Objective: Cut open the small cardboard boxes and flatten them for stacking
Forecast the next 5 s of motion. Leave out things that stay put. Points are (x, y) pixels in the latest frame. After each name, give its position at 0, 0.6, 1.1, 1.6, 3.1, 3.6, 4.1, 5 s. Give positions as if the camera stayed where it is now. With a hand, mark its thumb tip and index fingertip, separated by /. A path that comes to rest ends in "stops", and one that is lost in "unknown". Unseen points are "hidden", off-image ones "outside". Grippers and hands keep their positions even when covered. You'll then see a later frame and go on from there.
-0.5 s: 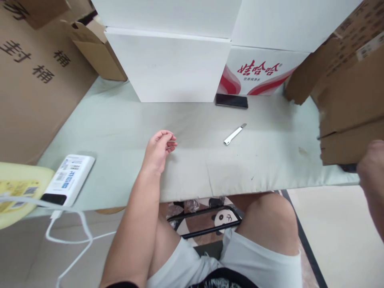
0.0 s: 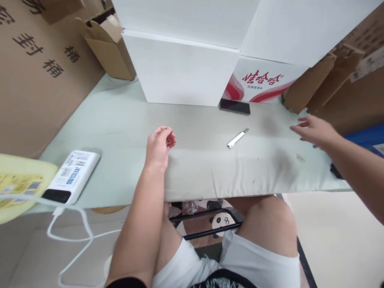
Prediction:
small taped cardboard box: (109, 48) (109, 48) (104, 51) (153, 152) (199, 147) (177, 146) (215, 128) (219, 132)
left hand: (170, 131)/(168, 133) (111, 141)/(108, 142) (93, 139)/(88, 142) (79, 123)/(74, 119) (185, 121)/(181, 114) (136, 124)/(149, 116) (206, 149)/(200, 153) (207, 152)/(214, 134)
right hand: (292, 120)/(301, 117) (150, 118)/(149, 117) (101, 62)/(101, 56) (193, 180)/(173, 183) (231, 164)/(219, 159) (234, 150)/(215, 145) (248, 156)/(236, 141) (236, 140)/(229, 138)

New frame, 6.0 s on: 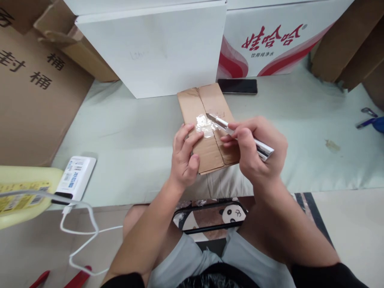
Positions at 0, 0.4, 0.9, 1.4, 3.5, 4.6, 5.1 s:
small taped cardboard box: (210, 130) (209, 129) (205, 119) (205, 119) (177, 145) outside outside
silver utility knife: (240, 134) (268, 155) (282, 116) (233, 124) (228, 130) stops
left hand: (197, 157)/(204, 134) (196, 155)/(202, 132) (170, 138)/(174, 126) (210, 161)/(208, 151) unknown
right hand: (241, 129)/(231, 146) (275, 139)/(253, 160) (320, 124)/(289, 125) (232, 132)/(231, 127) (217, 148)/(219, 138) outside unknown

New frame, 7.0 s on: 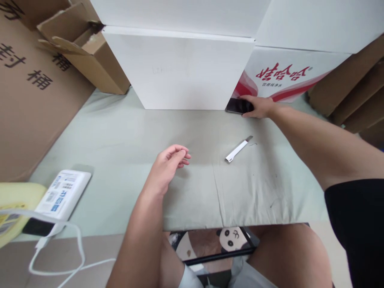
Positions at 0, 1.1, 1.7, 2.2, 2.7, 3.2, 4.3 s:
small taped cardboard box: (90, 56) (90, 56) (88, 64) (141, 185) (160, 201) (184, 217) (212, 229)
left hand: (189, 150)/(187, 153) (118, 166)/(114, 168) (81, 165)/(75, 167) (48, 154)/(65, 143) (124, 138)/(130, 138) (134, 136)/(146, 135) (214, 165)/(209, 145)
right hand: (241, 115)/(239, 99) (151, 136)/(143, 134) (99, 81)/(95, 75) (204, 213)/(157, 228) (211, 240)/(208, 234) (230, 285)/(227, 255) (214, 189)/(218, 149)

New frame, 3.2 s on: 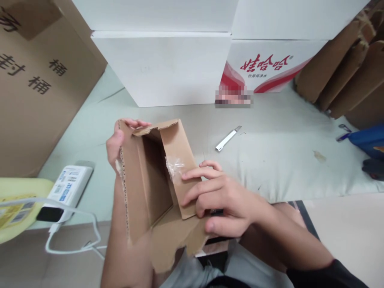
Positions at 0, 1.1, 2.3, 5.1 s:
small taped cardboard box: (162, 188) (192, 203) (187, 181) (194, 140)
left hand: (120, 126)/(134, 128) (192, 148)/(191, 133) (126, 122)/(143, 138) (169, 139)/(167, 139)
right hand: (199, 236)/(204, 222) (196, 171)/(198, 136) (280, 195)/(238, 147) (217, 162)/(206, 152)

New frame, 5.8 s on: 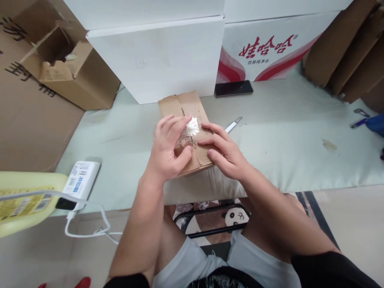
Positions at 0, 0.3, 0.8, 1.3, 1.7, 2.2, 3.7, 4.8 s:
small taped cardboard box: (187, 132) (186, 134) (189, 133) (193, 134) (202, 138) (197, 138) stops
silver utility knife: (233, 125) (233, 125) (227, 130) (241, 122) (244, 135) (232, 142) (224, 151) (259, 169)
left hand: (189, 148)/(194, 119) (183, 142)/(193, 130) (177, 141)/(186, 132) (181, 144)/(192, 134) (199, 151)/(203, 137) (188, 148)/(194, 140) (188, 150)/(200, 136) (186, 148)/(196, 135)
right hand: (206, 152)/(197, 146) (206, 152)/(197, 145) (226, 139)/(221, 127) (235, 122)/(239, 121) (235, 140)/(231, 131) (217, 142)/(214, 136) (211, 146)/(209, 144) (255, 157)/(237, 167)

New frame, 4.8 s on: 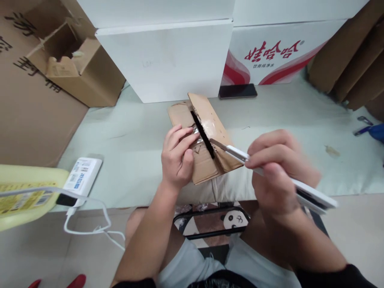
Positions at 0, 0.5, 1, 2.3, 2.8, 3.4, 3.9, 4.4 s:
small taped cardboard box: (203, 138) (185, 134) (175, 123) (189, 128) (180, 155) (176, 147) (174, 126) (236, 110)
silver utility knife: (270, 173) (238, 136) (229, 122) hidden hidden hidden hidden hidden
left hand: (191, 149)/(201, 136) (159, 138)/(168, 127) unknown
right hand: (264, 161)/(244, 170) (225, 141)/(229, 130) (216, 143)/(214, 129) (229, 131)/(227, 129) (232, 136)/(226, 132) (218, 140)/(226, 134) (243, 129)/(228, 127) (272, 148)/(271, 145)

